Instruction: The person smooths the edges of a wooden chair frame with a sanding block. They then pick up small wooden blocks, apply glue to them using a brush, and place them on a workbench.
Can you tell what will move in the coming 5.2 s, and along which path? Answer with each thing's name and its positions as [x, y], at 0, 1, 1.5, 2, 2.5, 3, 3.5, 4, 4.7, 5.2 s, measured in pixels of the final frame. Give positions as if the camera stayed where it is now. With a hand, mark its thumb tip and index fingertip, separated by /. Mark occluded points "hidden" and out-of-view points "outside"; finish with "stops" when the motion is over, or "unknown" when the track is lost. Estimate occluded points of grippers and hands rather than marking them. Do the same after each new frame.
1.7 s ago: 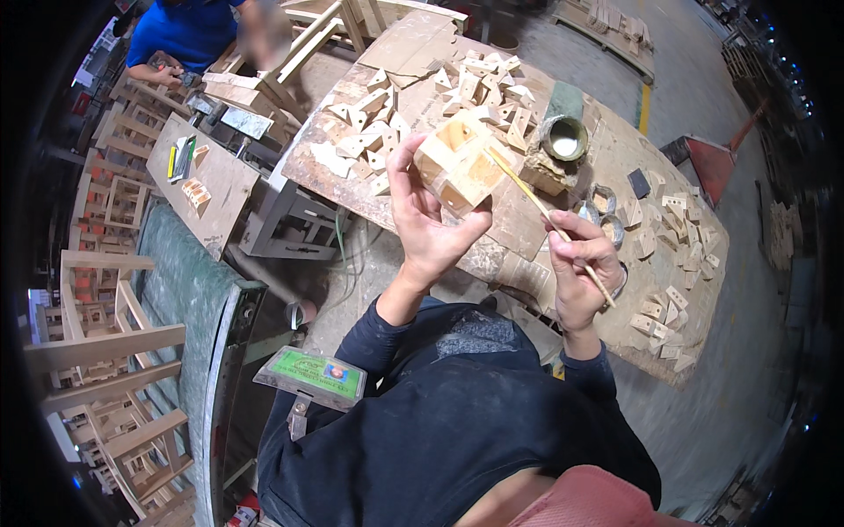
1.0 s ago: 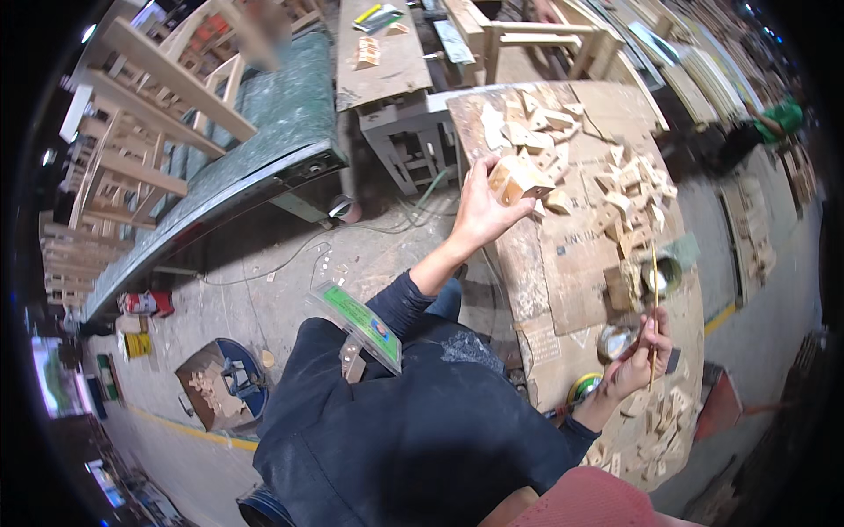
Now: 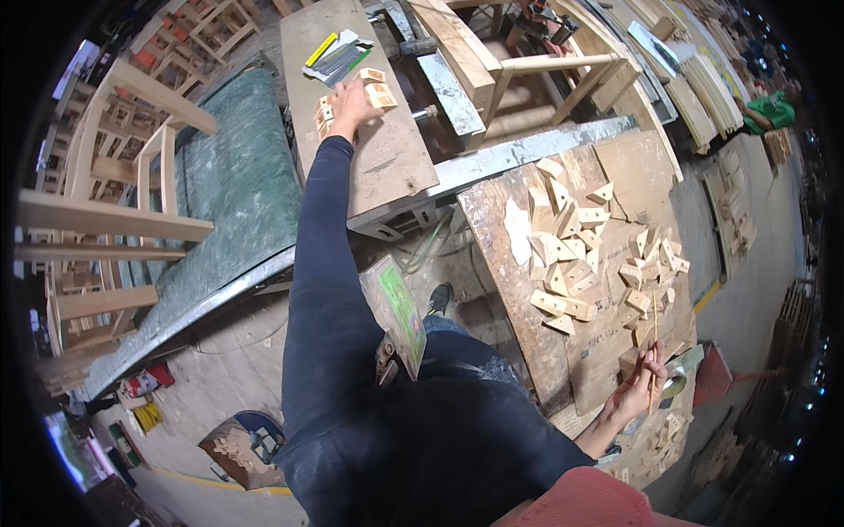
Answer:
thin wooden glue brush: [654, 353] [625, 479] [623, 477] [622, 479] [611, 487] [609, 454] [607, 455] [606, 451] [596, 466] [599, 462]
pair of triangular wooden blocks: hidden hidden hidden [604, 183] [661, 284] [627, 426] [617, 433] [618, 439] [607, 460] [601, 456]
left hand: [381, 112]/[366, 81] [624, 243]/[639, 241] [609, 180]/[611, 163] [595, 193]/[593, 182] [640, 291]/[648, 280] [616, 436]/[642, 416] [608, 434]/[632, 413] [621, 434]/[635, 428] [594, 450]/[604, 473] [583, 463]/[617, 458]
right hand: [651, 360]/[647, 365] [626, 489]/[630, 478] [624, 485]/[627, 474] [624, 488]/[627, 476] [629, 480]/[633, 459] [622, 439]/[627, 422] [613, 442]/[624, 426] [608, 444]/[620, 438] [593, 457]/[606, 456] [599, 455]/[610, 450]

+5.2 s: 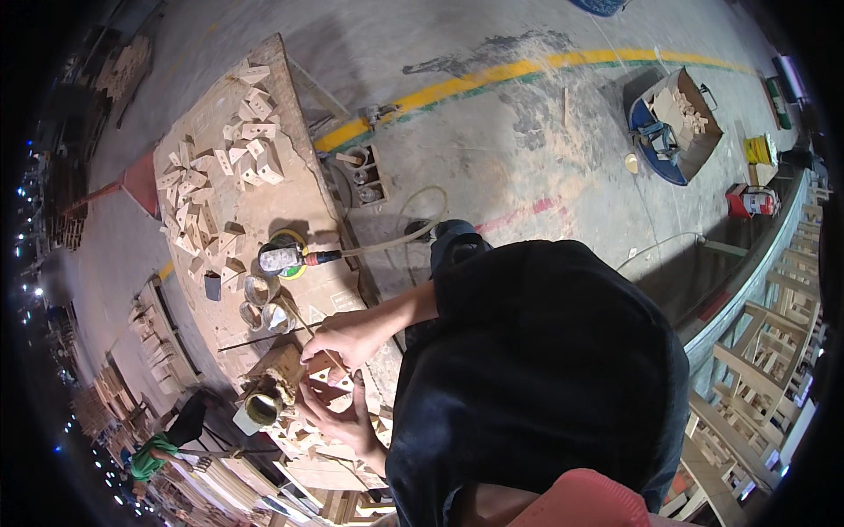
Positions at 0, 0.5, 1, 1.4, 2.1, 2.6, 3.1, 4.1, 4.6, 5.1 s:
thin wooden glue brush: [314, 335] [323, 351] [314, 353] [331, 335] [264, 230] [281, 251] [300, 273] [310, 363] [306, 364] [313, 386]
pair of triangular wooden blocks: [330, 378] [327, 373] [334, 376] [341, 370] [359, 329] [361, 310] [362, 311] [337, 379] [329, 395] [340, 413]
air sander with yellow-green disc: [282, 257] [282, 257] [282, 257] [282, 257] [286, 250] [336, 283] [348, 289] [305, 273] stops
left hand: [356, 377]/[304, 376] [352, 367]/[296, 382] [359, 367]/[306, 393] [363, 357]/[318, 378] [375, 319]/[343, 341] [378, 304]/[345, 323] [378, 304]/[346, 322] [356, 367]/[319, 383] [344, 386]/[329, 387] [343, 423]/[332, 408]
right hand: [337, 387]/[310, 360] [333, 382]/[310, 367] [336, 386]/[317, 377] [324, 361]/[305, 349] [284, 259]/[257, 244] [335, 287]/[306, 282] [349, 293]/[320, 289] [323, 383]/[318, 377] [326, 389]/[308, 382] [332, 402]/[316, 399]

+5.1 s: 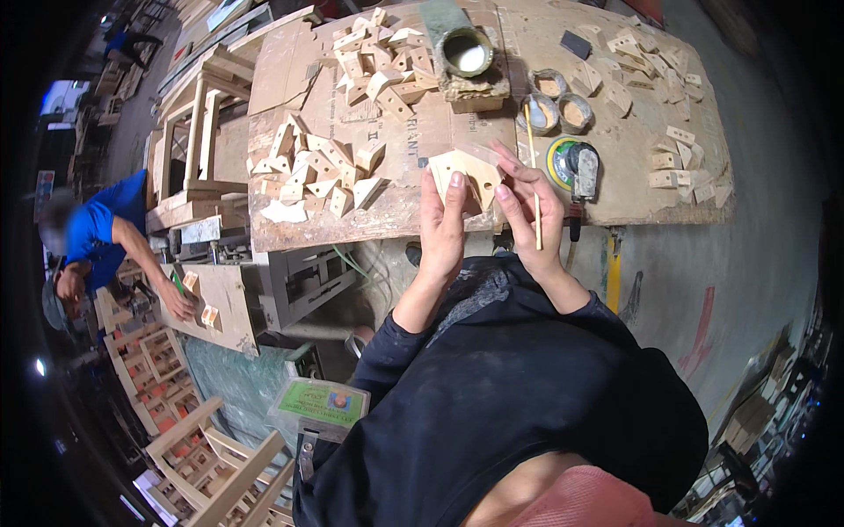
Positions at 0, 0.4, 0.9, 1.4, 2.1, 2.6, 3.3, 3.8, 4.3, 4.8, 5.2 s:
thin wooden glue brush: [534, 178] [539, 179] [545, 179] [524, 180] [534, 77] [522, 51] [529, 55] [496, 98] [501, 108] [497, 105] [499, 121]
pair of triangular wooden blocks: [467, 179] [471, 179] [470, 173] [458, 172] [415, 179] [403, 186] [398, 166] [394, 154] [393, 156] [402, 164] [400, 163]
left hand: [451, 177]/[460, 159] [426, 184]/[459, 150] [451, 190]/[455, 145] [450, 197]/[454, 158] [392, 191]/[407, 161] [380, 200]/[393, 170] [362, 179]/[397, 153] [345, 176]/[398, 130] [334, 180]/[394, 126] [328, 176]/[408, 128] [325, 176]/[405, 130]
right hand: [502, 189]/[506, 164] [506, 184]/[510, 157] [501, 194]/[507, 169] [485, 199]/[486, 174] [527, 70]/[518, 63] [506, 50]/[506, 52] [537, 51]/[527, 54] [509, 85]/[501, 91] [513, 103]/[505, 101] [517, 97]/[509, 94] [515, 116]/[511, 109]

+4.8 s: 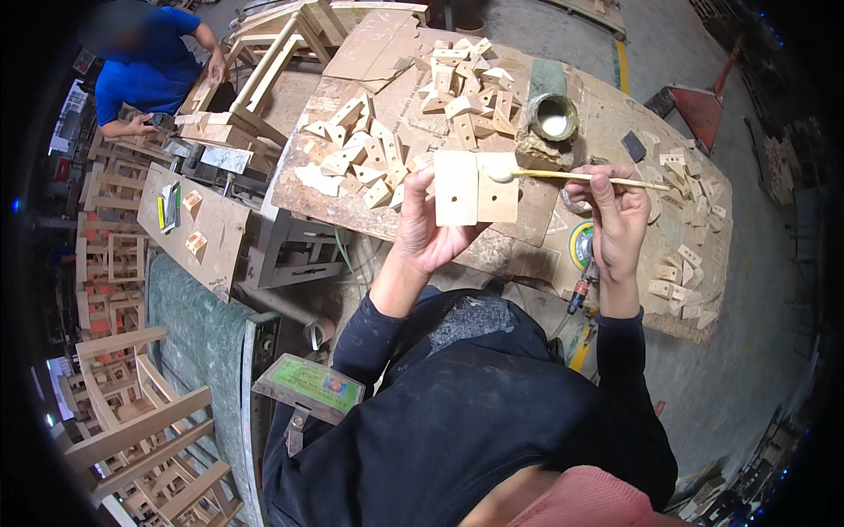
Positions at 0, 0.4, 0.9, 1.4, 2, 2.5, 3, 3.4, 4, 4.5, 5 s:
thin wooden glue brush: [580, 177] [576, 190] [582, 194] [564, 219] [562, 208] [550, 192] [543, 200] [523, 213] [462, 171] [406, 151] [393, 142]
pair of triangular wooden blocks: [476, 187] [473, 186] [464, 162] [443, 171] [436, 162] [430, 156] [427, 155] [416, 161] [277, 185] [238, 227] [231, 204]
left hand: [413, 166]/[490, 159] [409, 165]/[485, 159] [489, 199]/[438, 136] [488, 201]/[408, 139] [470, 200]/[391, 138] [464, 201]/[385, 139] [458, 201]/[379, 139] [449, 203]/[366, 145] [306, 194]/[266, 188] [237, 229]/[247, 221] [231, 211]/[242, 204]
right hand: [599, 178]/[591, 172] [591, 192]/[588, 185] [608, 195]/[600, 199] [564, 227]/[579, 222] [573, 215]/[576, 214] [551, 199]/[562, 193] [548, 212]/[561, 208] [532, 227]/[547, 222] [475, 188]/[477, 193] [416, 161]/[422, 150] [396, 143]/[397, 139]

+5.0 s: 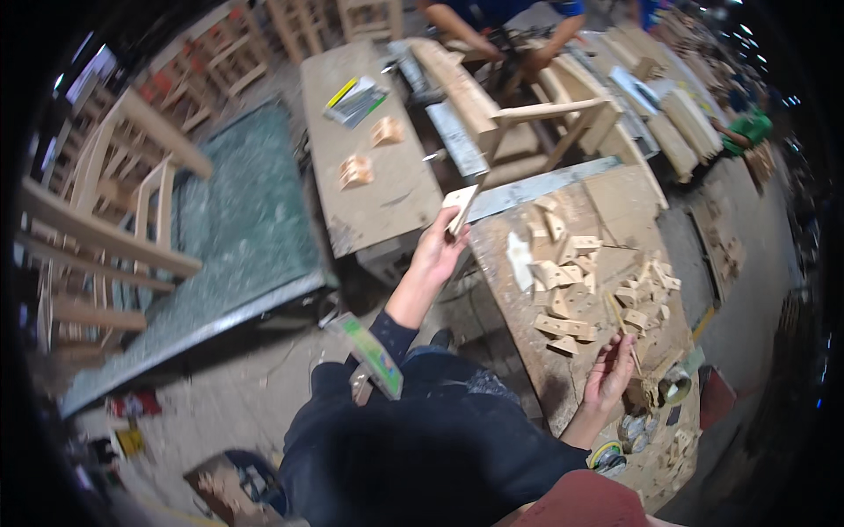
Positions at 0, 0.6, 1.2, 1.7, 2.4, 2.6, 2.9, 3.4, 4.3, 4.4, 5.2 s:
thin wooden glue brush: [625, 336] [617, 303] [632, 330] [644, 439] [639, 481] [642, 458] [640, 439] hidden hidden hidden [625, 452]
pair of triangular wooden blocks: [460, 208] [395, 162] [393, 149] stops
triangular wooden block with holes: hidden hidden hidden hidden hidden hidden [658, 397] [623, 415] [628, 421] [628, 422] [623, 427]
triangular wooden block with holes: hidden hidden hidden hidden hidden hidden hidden [624, 384] [623, 403] [621, 403] [628, 411]
left hand: [451, 210]/[457, 210] [402, 178]/[386, 148] [422, 207]/[418, 181] [583, 260]/[590, 242] [630, 311]/[634, 304] [638, 303]/[646, 297] [639, 396]/[659, 377] [629, 401]/[633, 375] [624, 399]/[624, 389] [621, 398]/[623, 390] [618, 419]/[635, 399]
right hand: [628, 341]/[627, 335] [625, 311]/[623, 306] [635, 338]/[632, 333] [649, 456]/[649, 444] [647, 482]/[645, 472] [642, 472]/[638, 459] [645, 437]/[647, 417] [638, 427]/[632, 408] [645, 428]/[632, 404] [644, 428]/[632, 405] [637, 432]/[630, 414]

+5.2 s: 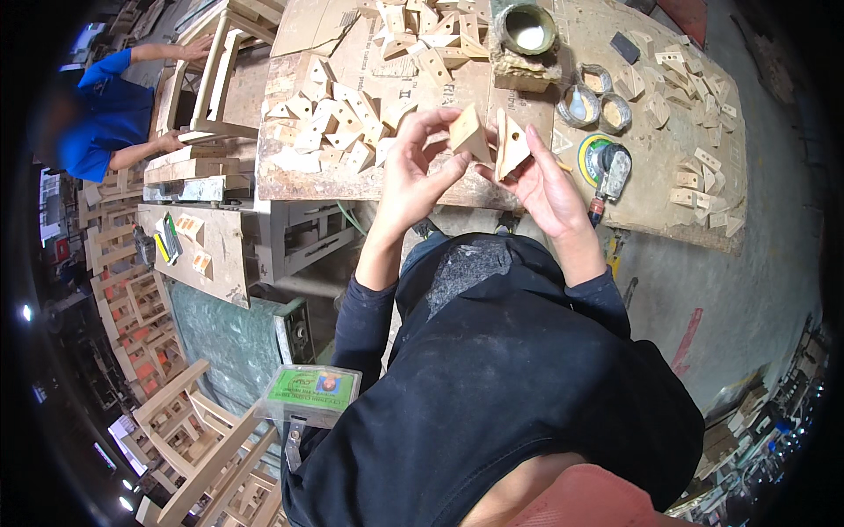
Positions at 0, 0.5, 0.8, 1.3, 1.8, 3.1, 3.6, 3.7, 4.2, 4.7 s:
thin wooden glue brush: [559, 163] [560, 166] [569, 166] [582, 166] [625, 161] hidden [634, 176] hidden hidden hidden
triangular wooden block with holes: [510, 145] [511, 146] [506, 161] [511, 159] [532, 167] hidden [527, 161] [523, 160] [440, 166] [417, 151]
triangular wooden block with holes: [468, 133] [483, 148] [484, 160] [504, 179] [525, 180] hidden [523, 177] [517, 174] [445, 180] [415, 170]
air sander with yellow-green disc: [605, 165] [605, 165] [605, 165] [605, 165] [604, 160] [559, 180] [604, 181] [607, 171] hidden hidden
left hand: [468, 155]/[456, 115] [454, 171]/[470, 147] [458, 177]/[480, 109] [490, 197]/[504, 138] [523, 195]/[522, 151] [527, 194]/[523, 153] [529, 194]/[516, 149] [528, 195]/[508, 149] [467, 192]/[429, 154] [434, 187]/[396, 149]
right hand: [535, 129]/[502, 123] [533, 130]/[495, 124] [525, 129]/[492, 133] [556, 135]/[543, 124] [596, 157]/[625, 143] [558, 181]/[569, 152] [598, 183]/[617, 160] [603, 177]/[625, 154] [580, 102]/[591, 77] [428, 139]/[410, 131]

